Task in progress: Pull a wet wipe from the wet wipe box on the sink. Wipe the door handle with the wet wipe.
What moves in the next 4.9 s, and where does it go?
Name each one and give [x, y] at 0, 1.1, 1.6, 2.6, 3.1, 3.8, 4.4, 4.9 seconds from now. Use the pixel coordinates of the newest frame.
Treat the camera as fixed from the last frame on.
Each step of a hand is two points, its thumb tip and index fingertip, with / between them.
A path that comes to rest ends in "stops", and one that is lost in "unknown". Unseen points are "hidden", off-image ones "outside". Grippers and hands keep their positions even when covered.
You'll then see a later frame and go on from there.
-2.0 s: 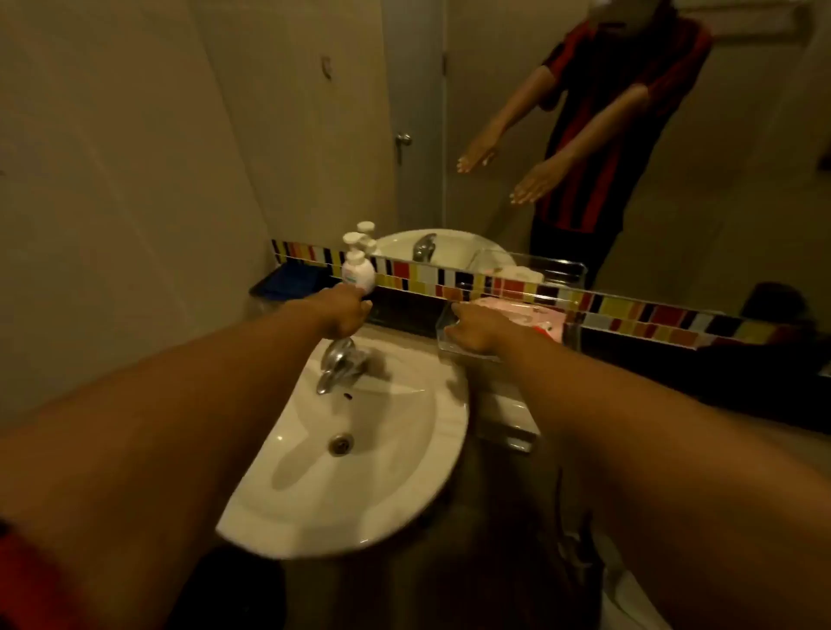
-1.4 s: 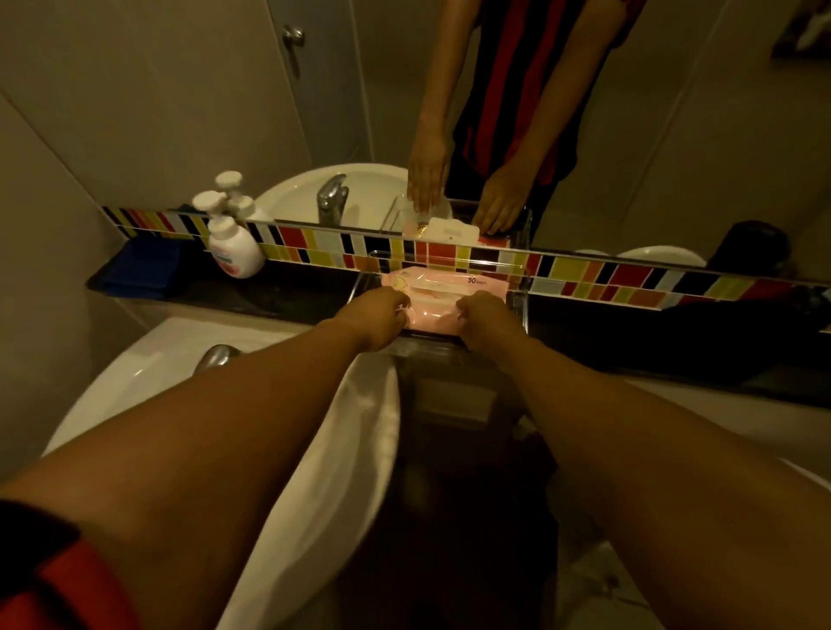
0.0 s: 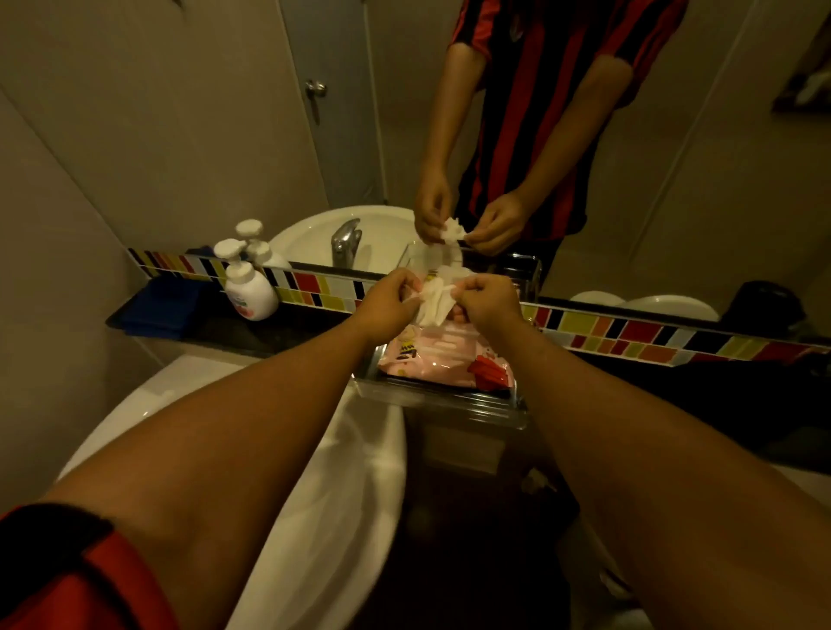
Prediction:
white wet wipe: [436, 300] outside hidden hidden outside hidden hidden hidden
left hand: [420, 301]/[420, 294] outside unknown
right hand: [457, 296]/[452, 295] outside unknown

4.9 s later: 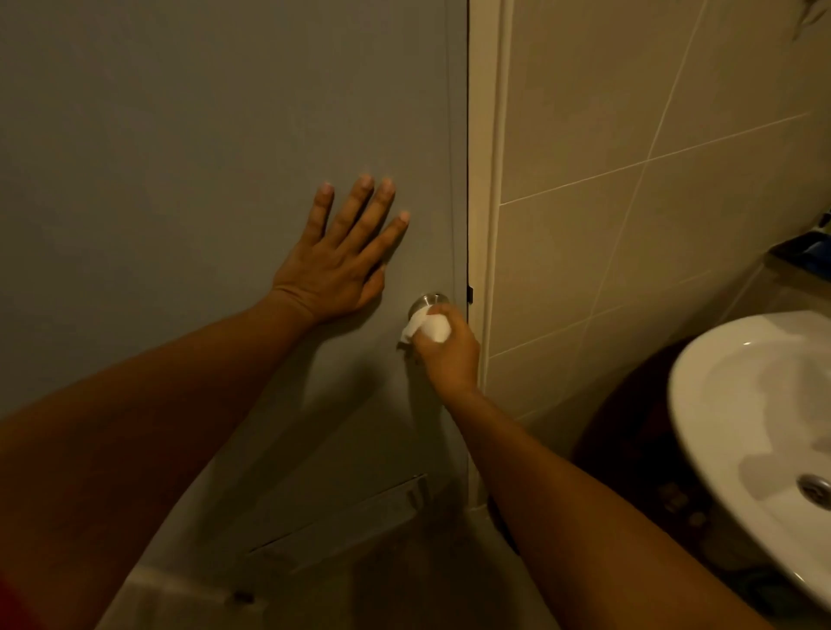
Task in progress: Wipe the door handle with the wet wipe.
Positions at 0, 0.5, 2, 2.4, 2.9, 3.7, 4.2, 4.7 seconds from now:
white wet wipe: [427, 326] [433, 327] [429, 331] [446, 327] [446, 329] [440, 325] [440, 325] [442, 332]
left hand: [386, 260]/[403, 202] [387, 260]/[401, 203] [399, 275]/[402, 232] [436, 332]/[428, 318] [453, 340]/[440, 309] [448, 345]/[429, 315] [443, 346]/[429, 315] [429, 335]/[421, 330]
right hand: [420, 330]/[434, 308] [424, 316]/[432, 308] [451, 319]/[443, 306] [457, 341]/[455, 316] [451, 342]/[447, 335] [446, 342]/[446, 331] [451, 342]/[445, 327] [456, 350]/[450, 333]

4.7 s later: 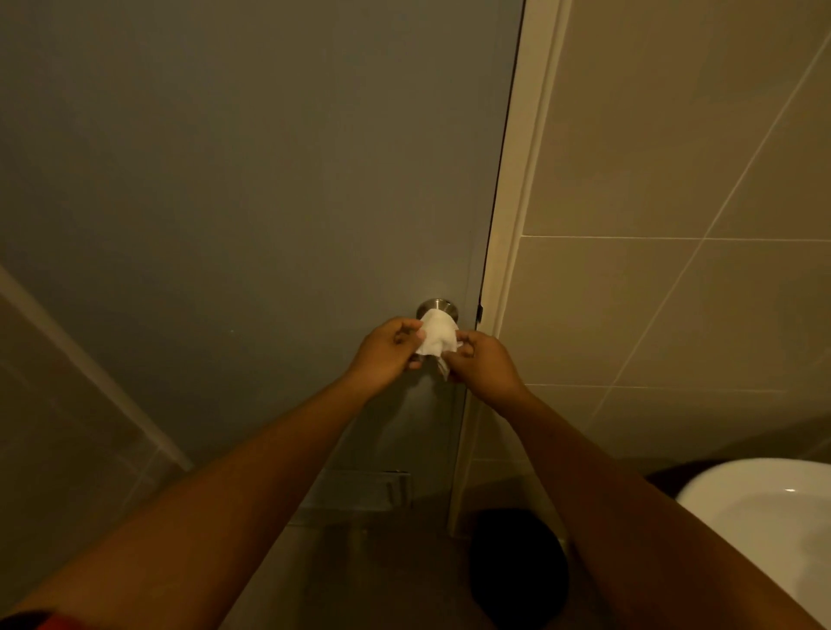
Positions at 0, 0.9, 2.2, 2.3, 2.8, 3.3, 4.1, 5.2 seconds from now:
white wet wipe: [438, 335] [437, 332] [447, 367] [447, 362] [439, 318] [433, 324] [440, 317] [445, 316]
left hand: [422, 332]/[421, 327] [435, 345]/[430, 321] [415, 389]/[410, 396] [414, 378]/[406, 393] [417, 319]/[424, 310] [411, 338]/[421, 327] [420, 327]/[425, 317] [414, 339]/[423, 326]
right hand: [442, 355]/[447, 340] [449, 348]/[448, 335] [470, 384]/[466, 383] [470, 376]/[466, 376] [464, 321]/[453, 321] [454, 323]/[445, 321] [457, 330]/[448, 329] [449, 332]/[452, 332]

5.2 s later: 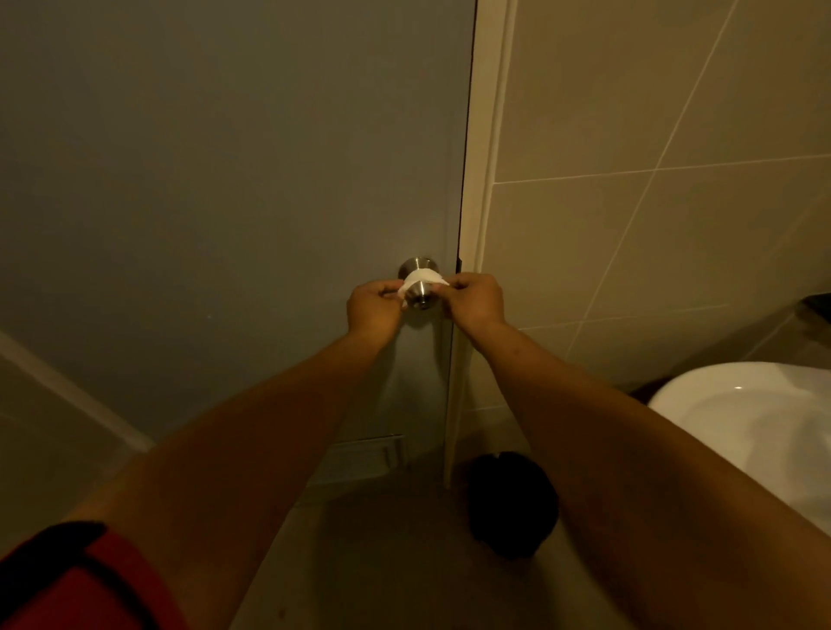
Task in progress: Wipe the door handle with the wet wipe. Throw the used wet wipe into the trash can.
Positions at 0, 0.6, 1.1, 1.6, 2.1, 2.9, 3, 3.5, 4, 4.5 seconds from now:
white wet wipe: [422, 278] [504, 366] [524, 442] [517, 490] [504, 515] [504, 515] [504, 515] hidden hidden hidden
left hand: [401, 298]/[407, 285] [479, 376]/[481, 375] [509, 439]/[515, 437] [502, 473]/[504, 468] [510, 443]/[515, 450] [761, 344]/[726, 305] outside/[804, 304] outside outside outside
right hand: [434, 287]/[436, 287] [521, 378]/[531, 398] [551, 439]/[544, 444] [532, 476]/[539, 472] [552, 455]/[553, 448] outside outside unknown

